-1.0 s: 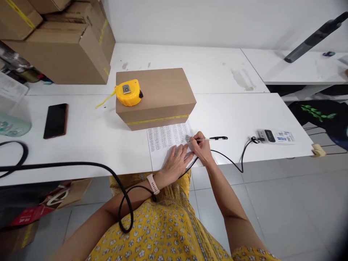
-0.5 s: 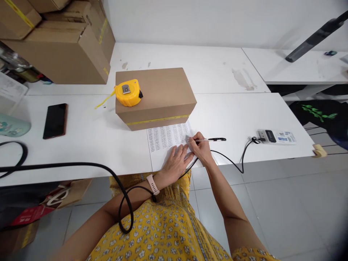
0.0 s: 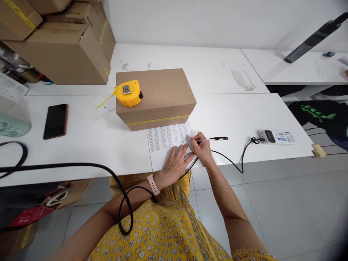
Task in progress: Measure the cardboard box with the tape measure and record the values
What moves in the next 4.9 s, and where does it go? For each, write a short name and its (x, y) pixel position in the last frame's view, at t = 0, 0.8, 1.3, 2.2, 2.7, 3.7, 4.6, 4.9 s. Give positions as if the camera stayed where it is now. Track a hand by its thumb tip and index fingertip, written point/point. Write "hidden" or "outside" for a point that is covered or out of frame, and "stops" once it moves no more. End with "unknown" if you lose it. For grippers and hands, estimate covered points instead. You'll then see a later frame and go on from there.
pen with black cap: (210, 138) (209, 139) (208, 139) (209, 139) (208, 138) (208, 138) (217, 148) (209, 149)
right hand: (191, 138)/(195, 142) (190, 138)/(194, 142) (191, 138)/(195, 142) (192, 138)/(196, 142) (192, 138)/(195, 142) (193, 137)/(197, 142) (206, 132)/(206, 135) (212, 137)/(206, 131)

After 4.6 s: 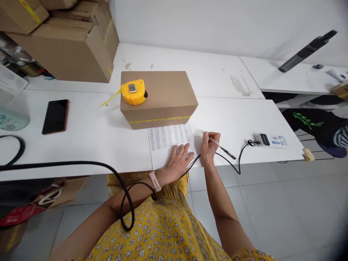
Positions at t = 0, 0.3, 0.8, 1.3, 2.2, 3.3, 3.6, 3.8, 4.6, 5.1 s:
yellow tape measure: (134, 92) (134, 92) (136, 91) (166, 120) (99, 92) (147, 157) (169, 133) (171, 132) (126, 138) (109, 113)
pen with black cap: (220, 146) (210, 147) (200, 153) stops
left hand: (186, 164)/(192, 153) (183, 170)/(191, 156) (146, 99)/(137, 78) (178, 128)/(171, 105) (99, 80)/(100, 87) (145, 157)/(151, 146) (168, 124)/(169, 130) (171, 119)/(170, 126) (131, 140)/(122, 127) (104, 109)/(104, 101)
right hand: (206, 133)/(206, 136) (211, 138)/(206, 132) (221, 132)/(218, 124) (192, 106)/(173, 113) (189, 84)/(192, 83) (184, 71)/(185, 79) (163, 65)/(160, 68) (161, 70)/(158, 72) (200, 83)/(192, 87) (192, 79)/(192, 80)

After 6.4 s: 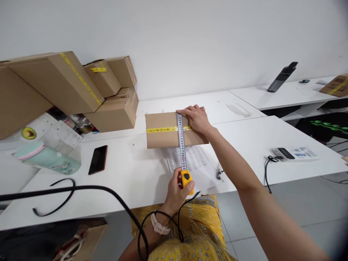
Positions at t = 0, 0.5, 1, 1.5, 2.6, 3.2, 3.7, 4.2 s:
yellow tape measure: (186, 181) (185, 182) (184, 195) (189, 201) (164, 137) stops
cardboard box with yellow tape: (176, 130) (176, 130) (176, 144) (179, 134) stops
pen with black cap: (219, 170) (219, 170) (219, 170) (219, 170) (228, 167) (194, 177) (193, 173) (192, 175)
left hand: (194, 182)/(185, 172) (190, 186)/(184, 173) (191, 206)/(186, 184) (195, 215)/(190, 190) (171, 142)/(169, 131) (186, 200)/(188, 192) (187, 199)/(186, 189) (187, 198)/(185, 190)
right hand: (189, 113)/(177, 112) (183, 114)/(179, 108) (186, 148)/(187, 137) (218, 133)/(208, 137) (227, 158)/(224, 155) (182, 172)/(179, 176) (177, 173)/(185, 179) (177, 175)/(185, 180)

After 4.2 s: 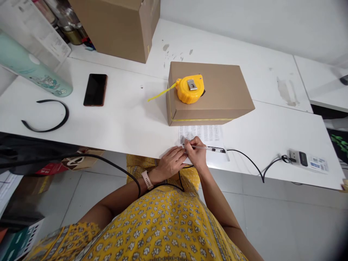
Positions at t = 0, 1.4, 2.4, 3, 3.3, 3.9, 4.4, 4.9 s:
pen with black cap: (207, 148) (208, 148) (208, 148) (208, 147) (208, 148) (209, 148) (209, 148) (232, 149)
right hand: (186, 140)/(191, 148) (187, 140)/(193, 147) (188, 140)/(194, 147) (188, 140)/(194, 147) (189, 140)/(194, 147) (189, 140)/(194, 147) (190, 140)/(194, 147) (224, 135)/(224, 134)

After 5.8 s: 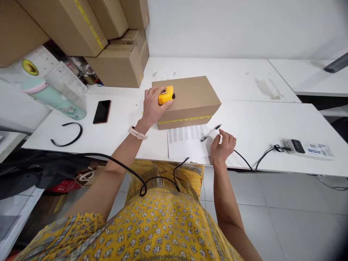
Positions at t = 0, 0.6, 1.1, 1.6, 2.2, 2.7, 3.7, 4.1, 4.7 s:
yellow tape measure: (166, 95) (175, 102) (135, 96) (142, 100) (142, 100) (181, 137) (192, 132) (186, 132) (141, 108)
left hand: (174, 103)/(168, 92) (181, 108)/(176, 85) (138, 92)/(135, 92) (144, 92)/(145, 97) (145, 93)/(147, 98) (188, 131)/(186, 130) (202, 121)/(193, 124) (195, 128)/(188, 125) (149, 105)/(145, 99)
right hand: (220, 136)/(218, 131) (197, 94)/(195, 95) (219, 85)/(220, 85) (207, 88)/(207, 91) (208, 88)/(211, 93) (188, 72)/(185, 76) (183, 79)/(179, 84) (193, 66)/(187, 67) (212, 81)/(212, 83)

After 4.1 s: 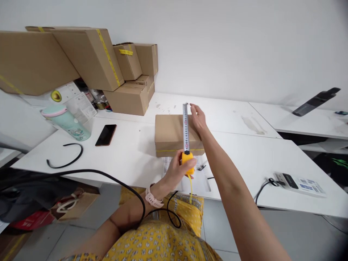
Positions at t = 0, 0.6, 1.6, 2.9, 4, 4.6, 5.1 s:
yellow tape measure: (188, 162) (149, 138) (177, 161) (168, 180) (169, 189) (149, 163) (147, 163)
cardboard box with yellow tape: (177, 135) (185, 133) (181, 121) (179, 132) (185, 129) stops
pen with black cap: (203, 166) (203, 166) (203, 166) (203, 166) (203, 166) (209, 160) (213, 184)
left hand: (197, 160)/(189, 156) (157, 137)/(153, 130) (183, 159)/(180, 153) (174, 188)/(172, 171) (174, 205)/(166, 168) (152, 168)/(151, 152) (175, 200)/(178, 185)
right hand: (193, 108)/(188, 107) (208, 121)/(208, 121) (198, 110)/(187, 102) (184, 123)/(189, 116) (185, 173)/(186, 179) (208, 160)/(208, 156) (213, 176)/(212, 183)

